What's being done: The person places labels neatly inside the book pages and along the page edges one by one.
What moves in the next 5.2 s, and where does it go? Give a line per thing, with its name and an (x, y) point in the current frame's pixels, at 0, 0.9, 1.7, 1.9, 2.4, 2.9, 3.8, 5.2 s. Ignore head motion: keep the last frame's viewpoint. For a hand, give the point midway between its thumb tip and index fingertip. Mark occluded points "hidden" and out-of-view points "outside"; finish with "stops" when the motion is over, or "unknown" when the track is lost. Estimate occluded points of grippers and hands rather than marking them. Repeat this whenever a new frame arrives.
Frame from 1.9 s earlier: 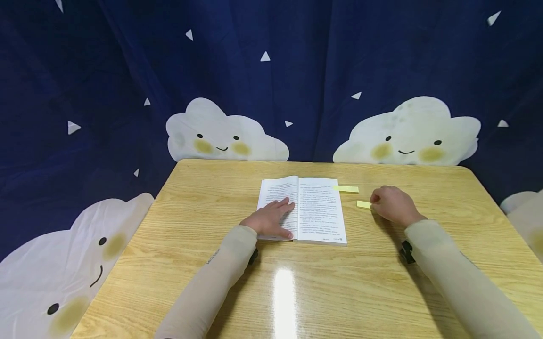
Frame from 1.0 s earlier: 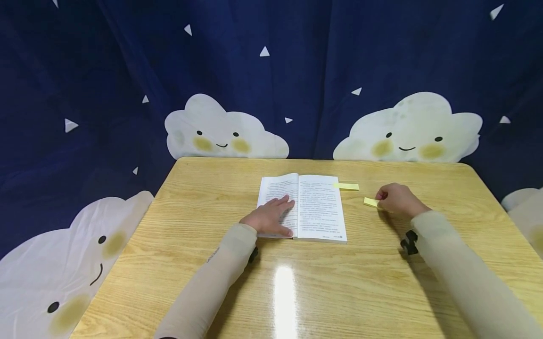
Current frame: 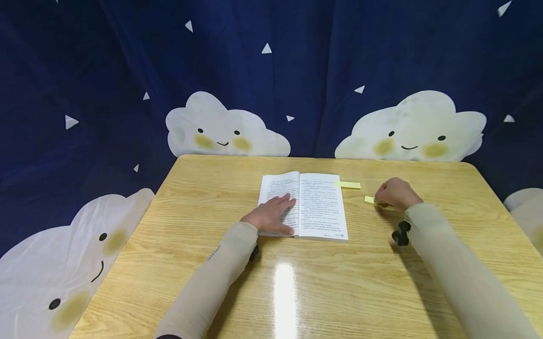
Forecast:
yellow sticky label pad: (372, 201) (373, 200) (374, 199) (374, 199) (374, 199) (375, 199) (374, 199) (386, 204)

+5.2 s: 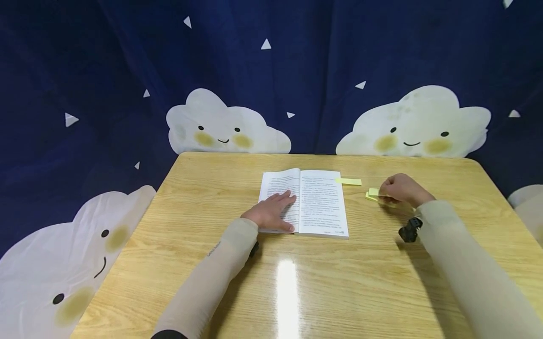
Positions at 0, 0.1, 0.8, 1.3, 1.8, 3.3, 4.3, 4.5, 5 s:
yellow sticky label: (374, 192) (373, 192) (354, 197) (344, 200) stops
right hand: (384, 196) (382, 195) (359, 197) (350, 201) (348, 203) (347, 205) (351, 204) stops

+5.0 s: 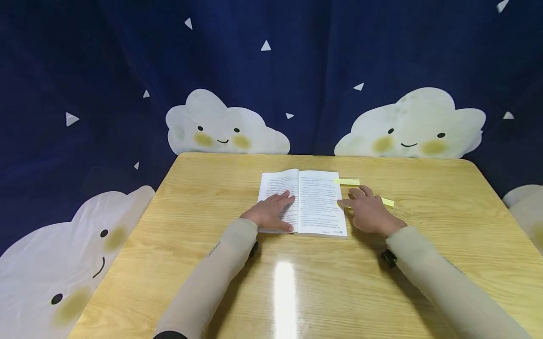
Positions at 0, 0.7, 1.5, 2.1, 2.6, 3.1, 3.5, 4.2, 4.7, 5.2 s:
yellow sticky label pad: (386, 202) (386, 202) (386, 202) (386, 202) (386, 202) (386, 202) (386, 202) (369, 195) (370, 198) (373, 199)
right hand: (350, 207) (350, 210) (347, 211) (346, 210) (365, 192) (380, 190) (386, 192) (380, 198) stops

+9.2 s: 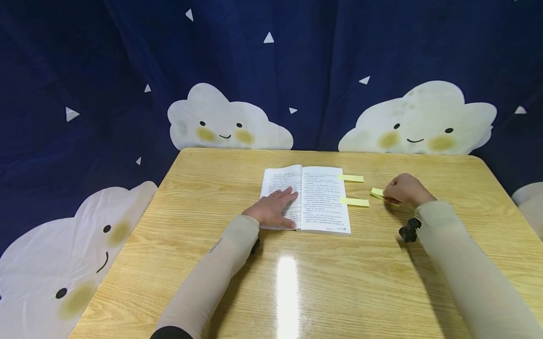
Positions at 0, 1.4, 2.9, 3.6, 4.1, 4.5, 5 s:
yellow sticky label: (378, 191) (379, 192) (349, 227) stops
right hand: (389, 198) (386, 193) (355, 225) (352, 227) (353, 229) (351, 231) (349, 232)

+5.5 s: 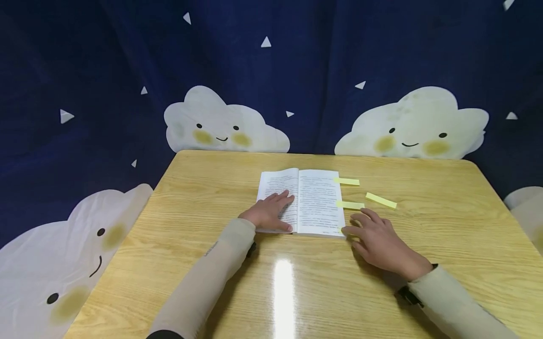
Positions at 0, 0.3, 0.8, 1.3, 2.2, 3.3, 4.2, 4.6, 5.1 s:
right hand: (350, 237) (350, 237) (351, 236) (350, 233) (350, 221) (346, 227) (346, 220) (346, 216) (346, 215)

